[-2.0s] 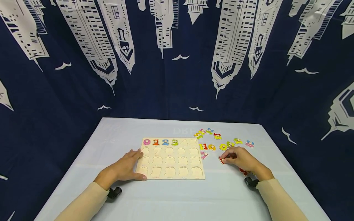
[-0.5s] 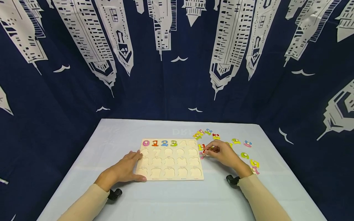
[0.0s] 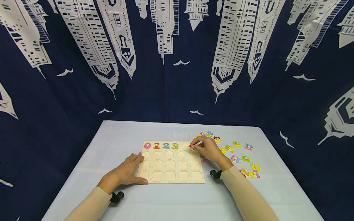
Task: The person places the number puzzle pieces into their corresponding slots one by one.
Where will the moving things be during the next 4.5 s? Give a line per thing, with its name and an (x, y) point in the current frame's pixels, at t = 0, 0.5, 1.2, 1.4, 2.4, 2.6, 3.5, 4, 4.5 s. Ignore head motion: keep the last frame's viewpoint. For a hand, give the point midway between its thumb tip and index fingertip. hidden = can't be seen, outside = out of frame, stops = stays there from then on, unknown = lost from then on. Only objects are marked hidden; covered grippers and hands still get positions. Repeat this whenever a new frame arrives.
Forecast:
red number 4 puzzle piece: (191, 146) (185, 146) stops
right hand: (195, 147) (189, 146) (187, 146) (187, 146) (204, 146) (210, 147) (246, 147) (252, 153) (248, 160)

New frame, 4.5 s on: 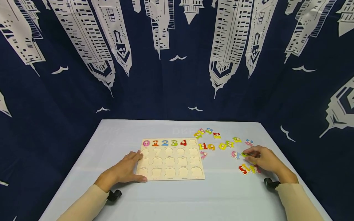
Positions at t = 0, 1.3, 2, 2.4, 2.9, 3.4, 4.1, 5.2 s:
yellow number 5 puzzle piece: (256, 162) (256, 162) (256, 162) (257, 161) (250, 151) (222, 144) (193, 143) (192, 143)
right hand: (248, 156) (255, 156) (260, 161) (259, 161) (254, 153) (227, 144) (197, 142) (195, 142)

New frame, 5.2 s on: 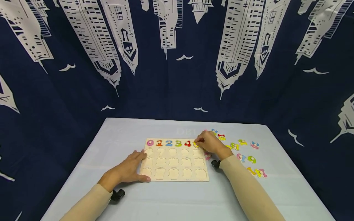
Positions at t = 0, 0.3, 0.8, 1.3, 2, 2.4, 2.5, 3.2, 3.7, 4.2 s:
orange number 6 puzzle piece: (216, 148) (216, 148) (216, 148) (216, 148) (215, 148) (213, 145) (210, 143) (158, 152) (148, 153) (148, 153)
right hand: (199, 143) (200, 143) (201, 144) (212, 138) (220, 148) (217, 146) (213, 144) (163, 150) (152, 152) (152, 151)

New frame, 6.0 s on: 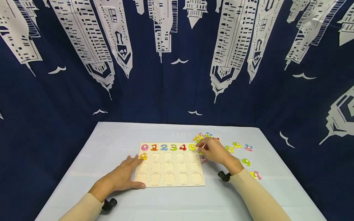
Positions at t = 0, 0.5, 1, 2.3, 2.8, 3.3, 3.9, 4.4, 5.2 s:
pink number 7 puzzle piece: (204, 160) (204, 160) (203, 157) (156, 156) stops
yellow number 8 puzzle piece: (223, 152) (223, 152) (223, 152) (223, 152) (223, 152) (222, 151) (222, 151) (217, 150) (172, 159)
right hand: (200, 149) (207, 160) (207, 156) (160, 156) (167, 153) (205, 147) (225, 151) (220, 150) (176, 158)

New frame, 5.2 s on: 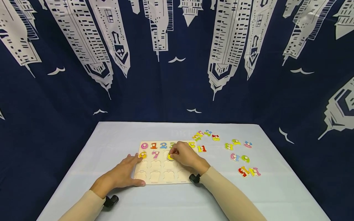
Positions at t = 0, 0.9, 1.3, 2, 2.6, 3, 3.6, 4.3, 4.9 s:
green number 9 puzzle piece: (245, 158) (245, 158) (245, 158) (245, 158) (244, 158) (245, 157) (228, 153) (187, 154) (178, 154)
right hand: (175, 156) (171, 154) (176, 152) (227, 149) (248, 158) (250, 157) (232, 152) (192, 154) (182, 155)

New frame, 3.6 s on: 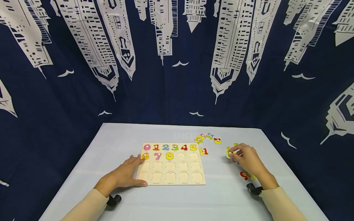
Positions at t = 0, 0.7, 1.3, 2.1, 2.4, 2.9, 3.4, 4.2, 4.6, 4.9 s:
green number 9 puzzle piece: (230, 155) (189, 156) (181, 156) stops
blue and pink number 10 puzzle piece: (236, 161) (236, 161) (236, 161) (236, 161) (236, 161) (236, 161) (236, 161) (231, 160) (216, 157) (202, 156)
right hand: (233, 154) (193, 156) (184, 156) (185, 156) (192, 154) (222, 152) (236, 159) (233, 158) (219, 156) (206, 155)

